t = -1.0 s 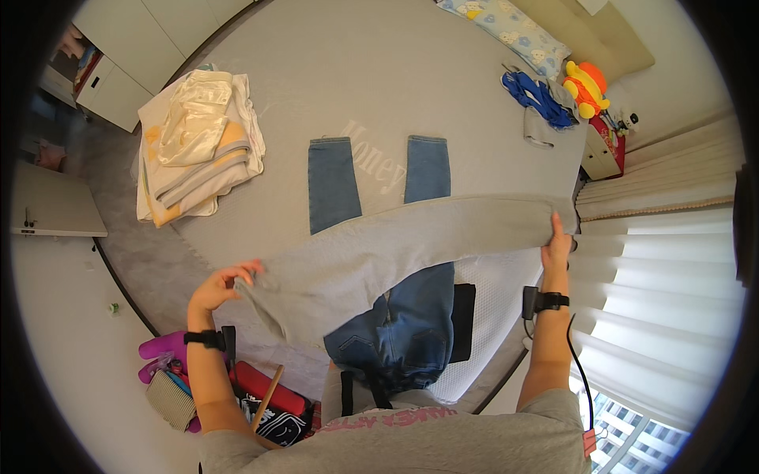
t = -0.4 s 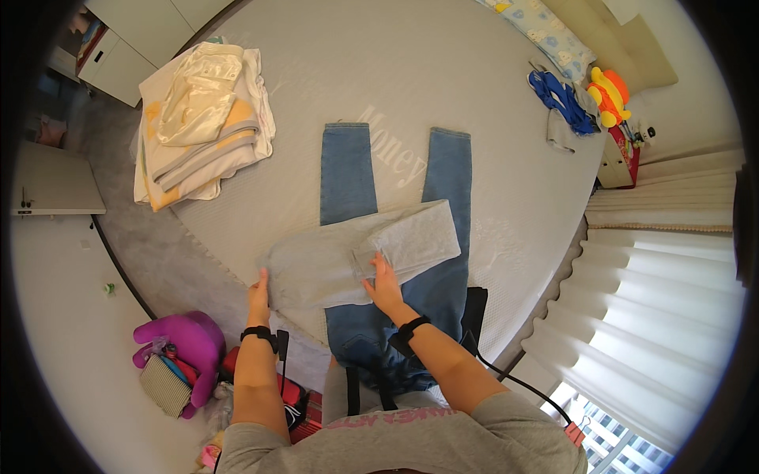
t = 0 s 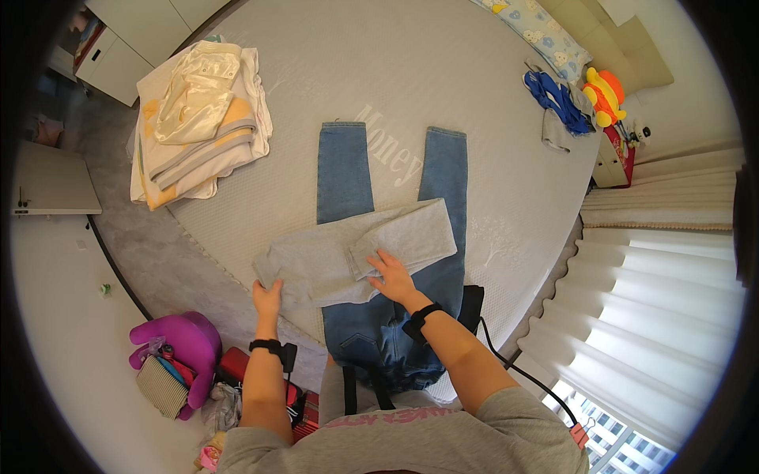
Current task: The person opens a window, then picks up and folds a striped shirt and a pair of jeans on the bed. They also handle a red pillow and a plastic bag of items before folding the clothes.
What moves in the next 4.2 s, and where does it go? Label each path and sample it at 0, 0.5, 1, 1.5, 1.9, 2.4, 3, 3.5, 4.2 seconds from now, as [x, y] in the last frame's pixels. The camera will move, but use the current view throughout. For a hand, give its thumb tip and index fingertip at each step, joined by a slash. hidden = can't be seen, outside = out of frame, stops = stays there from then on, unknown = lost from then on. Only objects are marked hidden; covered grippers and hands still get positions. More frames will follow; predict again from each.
light gray sweatpants: [353, 254] [399, 242] [402, 243] [396, 244] [347, 239] [265, 237] [265, 237] [265, 237] hidden
blue jeans: [385, 308] [385, 308] [385, 308] [385, 308] [385, 308] [385, 308] [404, 334] [473, 416] outside
left hand: [281, 281]/[266, 279] [418, 278]/[407, 268] [393, 252]/[391, 231] [379, 251]/[359, 236] [316, 255]/[310, 253] [330, 334]/[323, 337] [357, 363]/[347, 350] [383, 420]/[381, 386] outside
right hand: [373, 277]/[374, 257] [463, 239]/[444, 238] [445, 239]/[452, 238] [435, 238]/[454, 233] [388, 225]/[401, 214] [416, 340]/[421, 323] [428, 383]/[416, 367] [491, 378]/[495, 368] outside

